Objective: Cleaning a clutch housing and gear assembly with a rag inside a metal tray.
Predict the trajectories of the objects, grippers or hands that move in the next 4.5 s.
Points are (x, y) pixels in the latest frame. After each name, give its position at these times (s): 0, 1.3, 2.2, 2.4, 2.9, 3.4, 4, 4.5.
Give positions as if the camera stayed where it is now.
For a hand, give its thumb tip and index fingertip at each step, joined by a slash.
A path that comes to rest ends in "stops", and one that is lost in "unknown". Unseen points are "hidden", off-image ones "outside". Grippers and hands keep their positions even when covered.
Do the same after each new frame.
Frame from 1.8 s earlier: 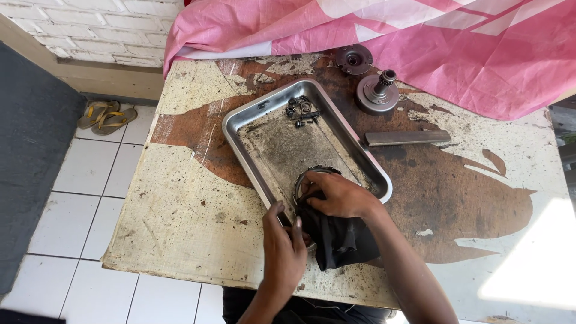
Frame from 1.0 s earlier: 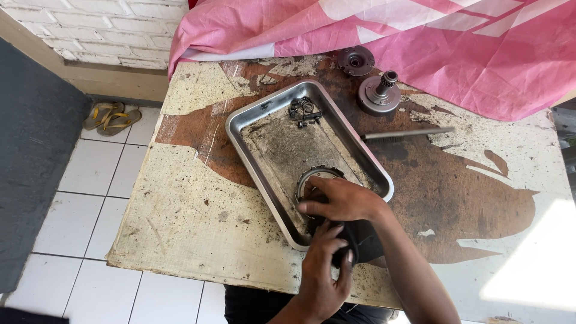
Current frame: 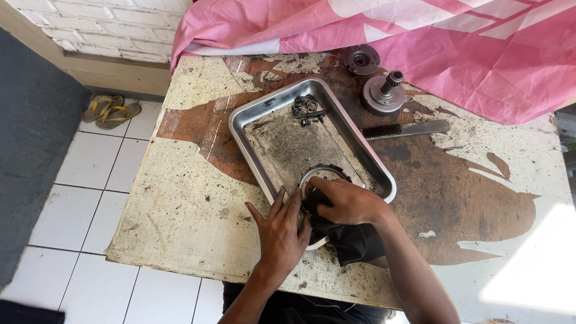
left hand: (309, 219)/(299, 191) (300, 164)/(298, 131) (297, 187)/(294, 169) (302, 173)/(297, 158) (308, 207)/(298, 186) (289, 190)/(292, 178) (300, 191)/(300, 184) (311, 211)/(299, 184)
right hand: (324, 211)/(315, 198) (324, 212)/(316, 199) (322, 214)/(315, 204) (320, 214)/(316, 204) (327, 212)/(320, 205) (323, 215)/(319, 208) (317, 190)/(317, 175) (319, 207)/(312, 197)

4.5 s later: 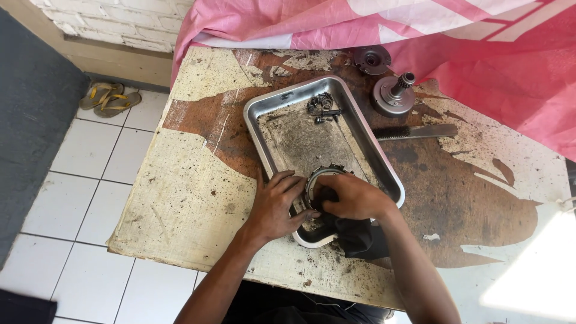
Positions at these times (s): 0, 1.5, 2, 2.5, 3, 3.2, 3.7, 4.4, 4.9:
round metal clutch housing with gear: (326, 188) (327, 192) (327, 191) (330, 189) (334, 167) (339, 165) (346, 180) (338, 181) (334, 172)
black rag: (357, 235) (392, 191) (381, 185) (413, 237) (412, 236) (403, 230) (375, 239) (372, 237) (366, 232)
left hand: (316, 210)/(305, 182) (319, 214)/(306, 180) (320, 216)/(309, 180) (319, 210)/(304, 181) (322, 173)/(305, 165) (312, 173)/(314, 170) (315, 164)/(316, 173) (308, 164)/(308, 163) (309, 161)/(307, 156)
right hand: (326, 207)/(318, 196) (346, 192)/(342, 184) (332, 192)/(327, 184) (415, 205)/(411, 192) (414, 200)/(411, 195) (426, 194)/(426, 184) (370, 202)/(370, 184) (362, 199)/(362, 191) (355, 191)/(357, 186)

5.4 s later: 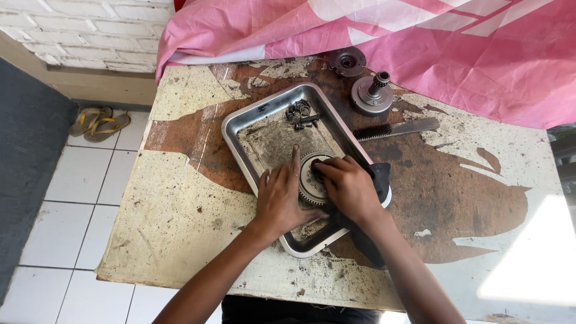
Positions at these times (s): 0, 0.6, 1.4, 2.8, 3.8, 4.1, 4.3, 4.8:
round metal clutch housing with gear: (317, 178) (325, 180) (327, 182) (327, 182) (328, 152) (327, 177) (327, 178) (319, 184)
black rag: (369, 212) (352, 239) (343, 235) (358, 248) (370, 273) (363, 242) (362, 234) (348, 228)
left hand: (328, 213)/(296, 146) (320, 202)/(296, 151) (327, 209)/(298, 154) (310, 205)/(294, 153) (336, 161)/(315, 123) (330, 188)/(323, 165) (344, 187)/(309, 151) (335, 218)/(308, 155)
right hand: (328, 176)/(316, 166) (338, 214)/(314, 205) (343, 230)/(328, 213) (338, 268)/(320, 259) (372, 265)/(364, 250) (382, 222)/(384, 207) (349, 200)/(348, 179) (360, 196)/(350, 175)

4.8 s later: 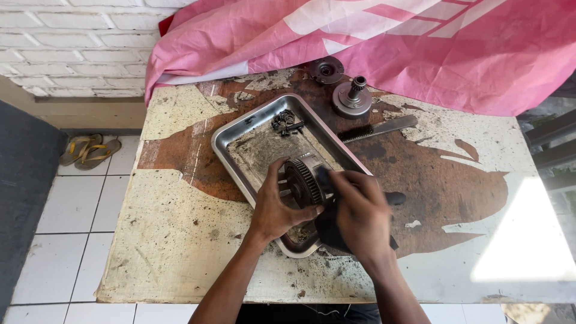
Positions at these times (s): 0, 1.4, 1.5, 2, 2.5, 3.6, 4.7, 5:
round metal clutch housing with gear: (305, 184) (303, 194) (300, 191) (304, 191) (305, 204) (319, 209) (347, 237) (340, 230)
black rag: (335, 221) (334, 222) (329, 229) (362, 223) (331, 229) (341, 237) (390, 242) (372, 230)
left hand: (322, 214)/(292, 158) (327, 226)/(289, 160) (322, 221)/(282, 161) (319, 225)/(285, 161) (328, 235)/(300, 181) (335, 246)/(320, 205) (345, 244)/(354, 254) (345, 236)/(357, 256)
right hand: (344, 191)/(332, 171) (327, 192)/(333, 190) (329, 215)/(334, 211) (386, 191)/(390, 191) (331, 197)/(336, 194) (336, 211)/(332, 192) (400, 224)/(400, 208) (373, 255)/(354, 234)

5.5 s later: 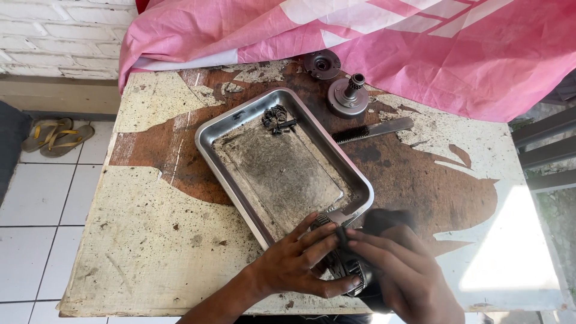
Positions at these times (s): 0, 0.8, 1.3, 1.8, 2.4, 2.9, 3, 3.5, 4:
round metal clutch housing with gear: (340, 255) (328, 236) (303, 212) (292, 193) (275, 193) (281, 194) (277, 196) (275, 193) (272, 197)
black rag: (376, 248) (368, 242) (342, 259) (317, 249) (319, 245) (327, 247) (327, 249) (321, 246) (330, 253)
left hand: (342, 259)/(356, 279) (327, 242)/(335, 256) (327, 258)/(280, 194) (314, 234)/(267, 165) (271, 201)/(265, 165) (258, 204)/(268, 189) (265, 199)/(267, 170) (275, 203)/(259, 169) (239, 188)/(265, 185)
right hand: (373, 270)/(351, 244) (356, 269)/(344, 246) (339, 281)/(329, 262) (324, 237)/(322, 222) (328, 227)/(331, 215) (301, 229)/(305, 215) (305, 229)/(310, 217) (302, 224)/(295, 208) (287, 236)/(287, 226)

